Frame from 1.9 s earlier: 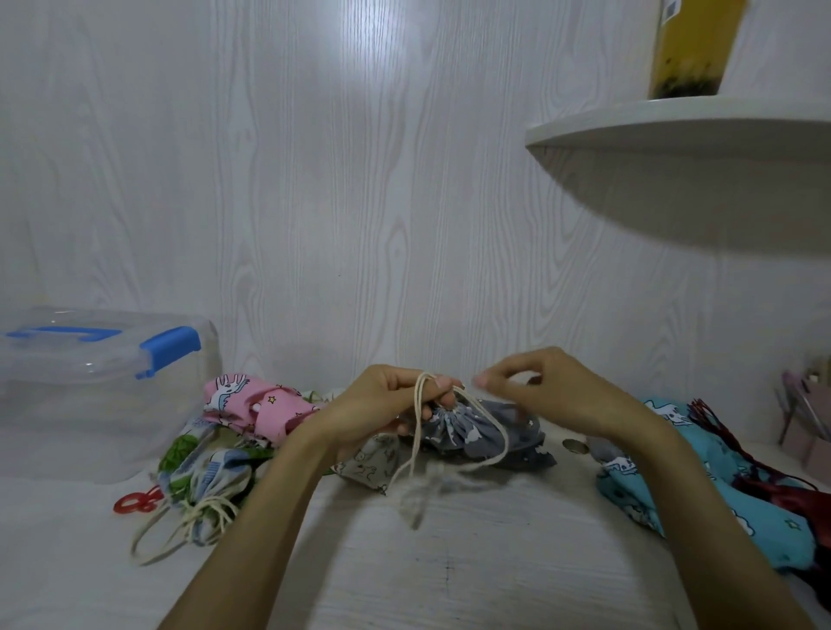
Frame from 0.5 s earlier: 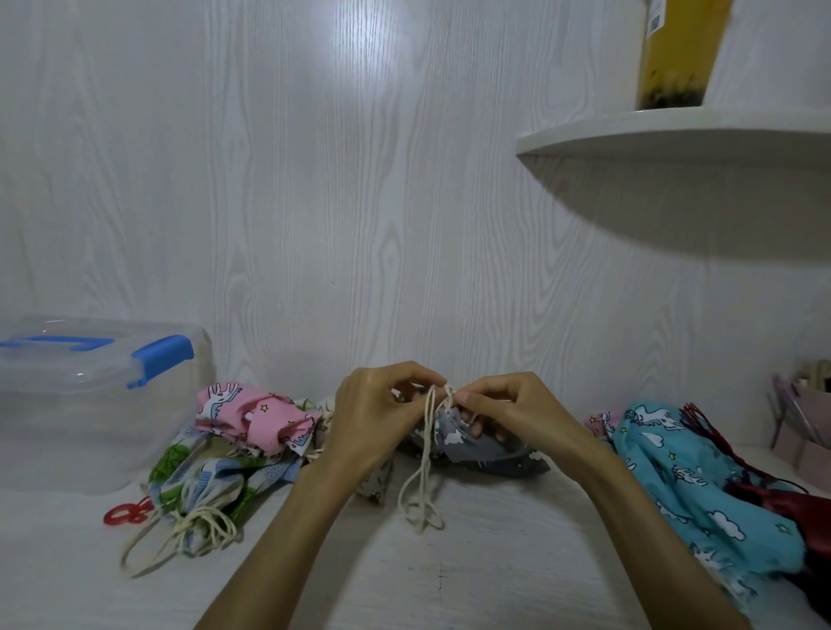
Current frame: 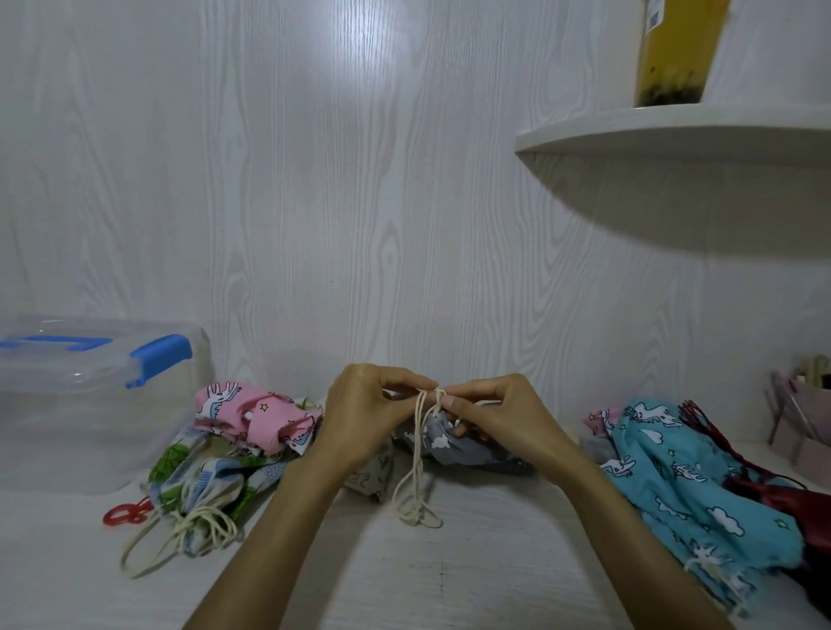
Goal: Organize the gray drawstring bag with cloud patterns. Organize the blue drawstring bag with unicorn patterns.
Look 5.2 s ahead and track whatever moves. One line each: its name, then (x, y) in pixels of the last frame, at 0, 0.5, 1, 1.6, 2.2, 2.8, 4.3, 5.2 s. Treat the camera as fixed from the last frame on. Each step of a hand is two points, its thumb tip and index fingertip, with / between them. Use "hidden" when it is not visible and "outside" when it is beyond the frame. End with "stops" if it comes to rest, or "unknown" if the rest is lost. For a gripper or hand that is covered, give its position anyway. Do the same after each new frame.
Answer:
gray cloud-patterned drawstring bag: (465, 443) (439, 424) (453, 437) (446, 465) (382, 440) (390, 441) stops
blue unicorn drawstring bag: (695, 496) (695, 496) (695, 496) (695, 496) (695, 496) (721, 500) (453, 462) (493, 459)
left hand: (439, 396)/(439, 383) (416, 379)/(418, 374) (426, 397)/(429, 397) (420, 424)/(436, 392) (353, 468)/(355, 456) (607, 463)/(598, 448) (389, 435)/(392, 448) (426, 416)/(454, 433)
right hand: (442, 399)/(433, 393) (467, 374)/(468, 381) (480, 357)/(491, 417) (470, 455)/(489, 407) (422, 468)/(407, 432) (695, 467)/(711, 446) (494, 441)/(493, 417) (443, 537)/(476, 562)

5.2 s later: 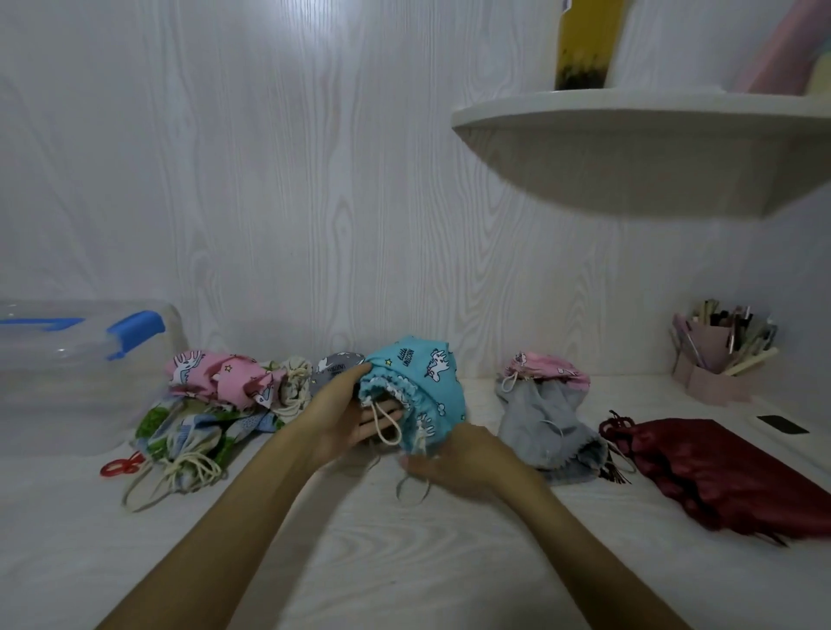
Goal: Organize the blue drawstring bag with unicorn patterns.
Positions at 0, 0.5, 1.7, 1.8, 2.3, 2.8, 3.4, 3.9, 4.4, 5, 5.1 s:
blue unicorn drawstring bag: (415, 387) (412, 392) (402, 391) (408, 393) (413, 399) (409, 388) (399, 362) (413, 350) (387, 411) (428, 401) (426, 399)
left hand: (378, 367)/(402, 378) (346, 385)/(358, 400) (334, 397)/(337, 428) (313, 401)/(315, 426) (328, 406)/(325, 429) (351, 386)/(367, 397) (345, 276)/(360, 279) (361, 298)/(378, 306) (362, 311)/(375, 325) (454, 408)/(452, 428) (457, 402)/(453, 425)
right hand: (394, 457)/(421, 474) (503, 386)/(513, 411) (457, 408)/(460, 436) (474, 403)/(477, 426) (485, 409)/(486, 406) (431, 414)/(437, 423) (382, 357)/(399, 358) (434, 274)/(420, 288) (361, 374)/(364, 393) (433, 295)/(462, 327) (425, 289)/(426, 320)

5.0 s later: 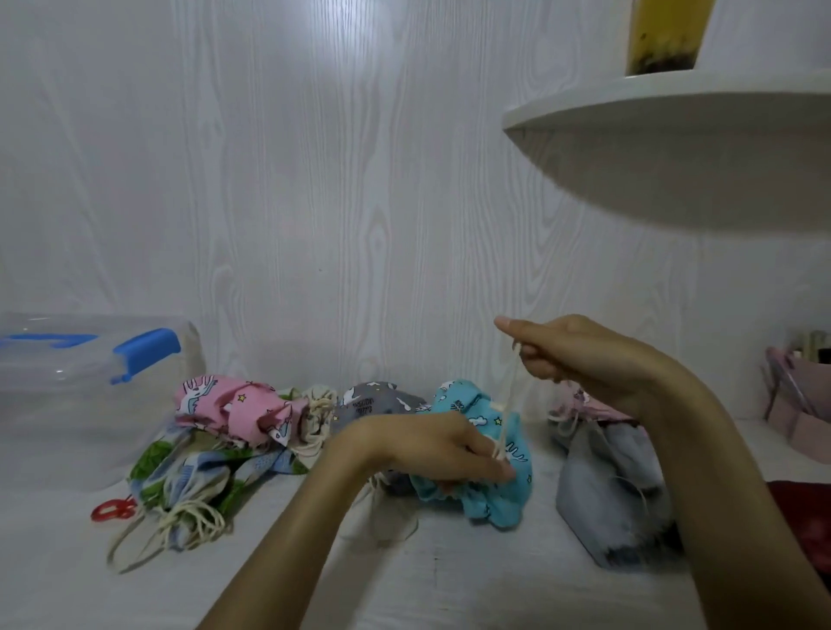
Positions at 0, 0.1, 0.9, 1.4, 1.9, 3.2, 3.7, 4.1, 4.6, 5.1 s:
blue unicorn drawstring bag: (483, 455) (481, 451) (461, 430) (450, 426) (464, 436) (457, 427) (455, 413) (442, 412) (441, 422) (506, 450)
left hand: (513, 462)/(508, 486) (517, 454)/(508, 481) (428, 363)/(453, 386) (427, 359)/(434, 359) (418, 391)/(428, 375) (428, 364)/(431, 354) (393, 328)/(407, 329) (366, 295)/(392, 297) (388, 336)/(408, 344) (482, 408)/(490, 446)
right hand: (489, 318)/(528, 359) (479, 310)/(479, 349) (462, 363)/(456, 370) (469, 388)/(454, 418) (432, 389)/(424, 400) (527, 367)/(525, 348) (479, 343)/(473, 356) (462, 365)/(469, 389) (449, 392)/(457, 415) (453, 295)/(402, 333)

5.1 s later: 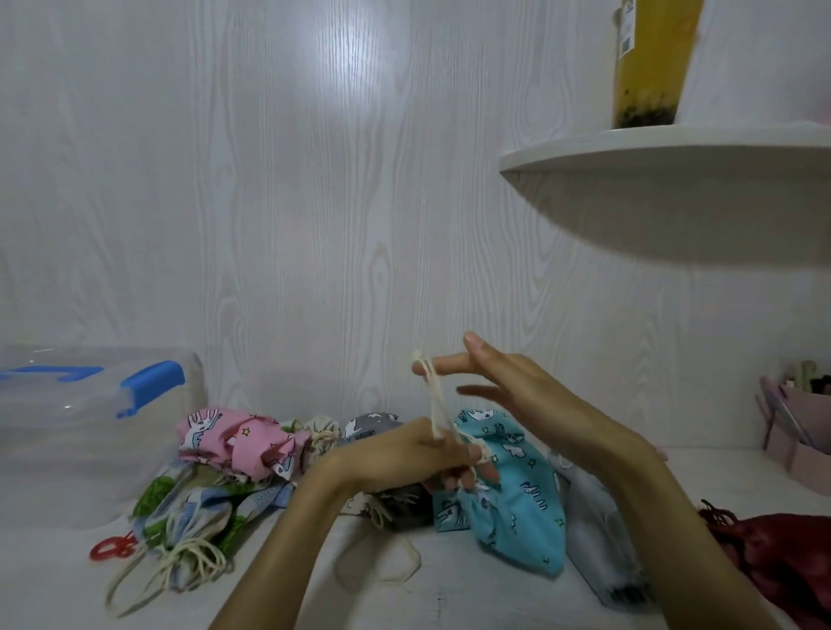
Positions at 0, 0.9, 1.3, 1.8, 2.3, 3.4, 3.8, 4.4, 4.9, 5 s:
blue unicorn drawstring bag: (509, 487) (486, 479) (476, 479) (465, 474) (470, 474) (466, 479) (466, 459) (463, 463) (457, 486) (432, 458)
left hand: (485, 443)/(493, 481) (436, 399)/(444, 438) (430, 402)/(442, 426) (428, 423)/(433, 413) (423, 412)/(426, 399) (437, 397)/(441, 388) (431, 370)/(427, 373) (402, 398)/(398, 415) (411, 455)/(443, 438) (374, 410)/(406, 389)
right hand: (456, 336)/(407, 371) (454, 418)/(449, 401) (442, 425)/(444, 428) (451, 427)/(436, 418) (433, 438)/(423, 431) (437, 406)/(435, 402) (480, 377)/(483, 380) (449, 412)/(470, 436) (496, 479)/(489, 448) (471, 419)/(466, 403)

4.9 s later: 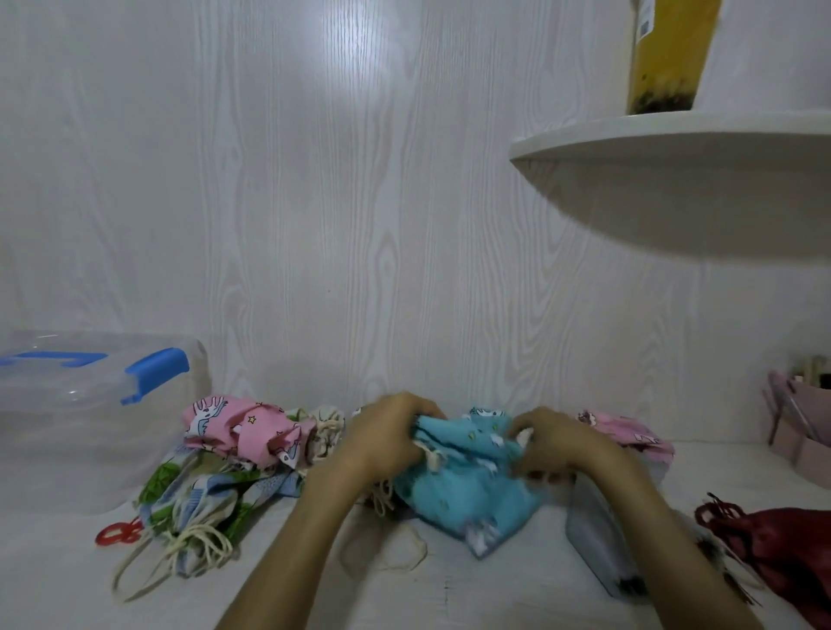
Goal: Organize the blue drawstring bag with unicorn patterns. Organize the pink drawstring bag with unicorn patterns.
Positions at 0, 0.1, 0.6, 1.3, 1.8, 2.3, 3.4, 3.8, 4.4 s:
blue unicorn drawstring bag: (467, 475) (443, 447) (408, 454) (415, 469) stops
pink unicorn drawstring bag: (631, 434) (631, 434) (631, 434) (524, 372) (461, 414) (496, 382) (503, 464) (498, 469) (480, 474)
left hand: (417, 445)/(450, 428) (381, 400)/(413, 378) (385, 484)/(396, 447) (492, 406)/(467, 351) (463, 370)/(435, 371) (472, 343)/(470, 334) (411, 369)/(406, 395) (453, 382)/(442, 417) (445, 359)/(467, 363)
right hand: (503, 470)/(496, 439) (478, 410)/(473, 393) (500, 403)/(485, 386) (554, 340)/(550, 318) (499, 324)/(480, 391) (483, 349)/(476, 365) (535, 372)/(536, 370) (469, 415)/(473, 424) (484, 423)/(494, 446)

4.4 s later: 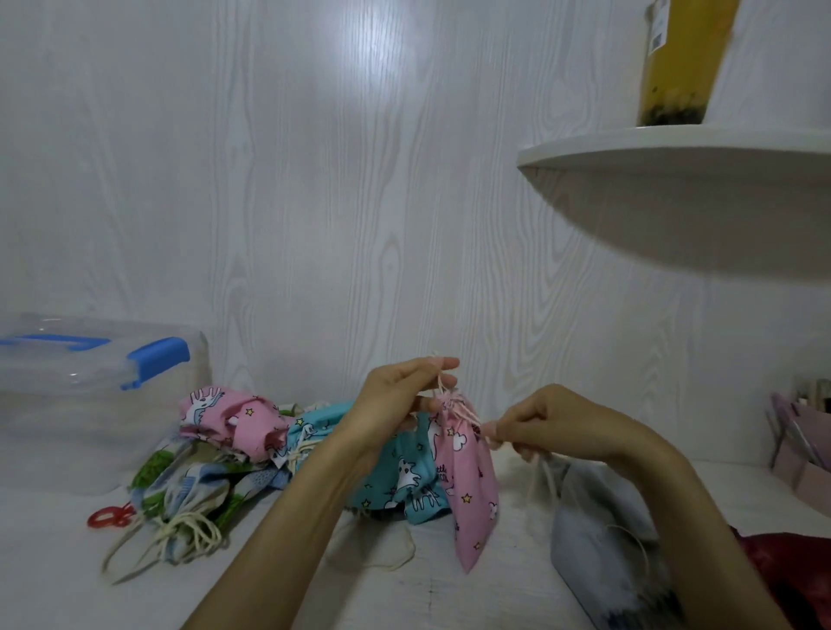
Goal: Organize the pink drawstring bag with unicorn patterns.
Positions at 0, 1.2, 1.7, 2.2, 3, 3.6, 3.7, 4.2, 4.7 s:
pink unicorn drawstring bag: (467, 478) (454, 535) (452, 536) (436, 495) (442, 497) (447, 494) (448, 494) (456, 500) (460, 499)
left hand: (444, 362)/(465, 368) (471, 391)/(493, 435) (473, 405)/(467, 443) (466, 375)/(476, 383) (455, 420)/(461, 398) (467, 398)/(454, 392) (457, 403)/(461, 391) (461, 401)/(469, 394) (470, 405)/(477, 402)
right hand: (478, 429)/(487, 452) (491, 410)/(484, 397) (473, 412)/(471, 418) (505, 346)/(517, 393) (459, 421)/(449, 422) (468, 403)/(456, 411) (475, 391)/(467, 401) (487, 377)/(499, 398) (496, 373)/(486, 348)

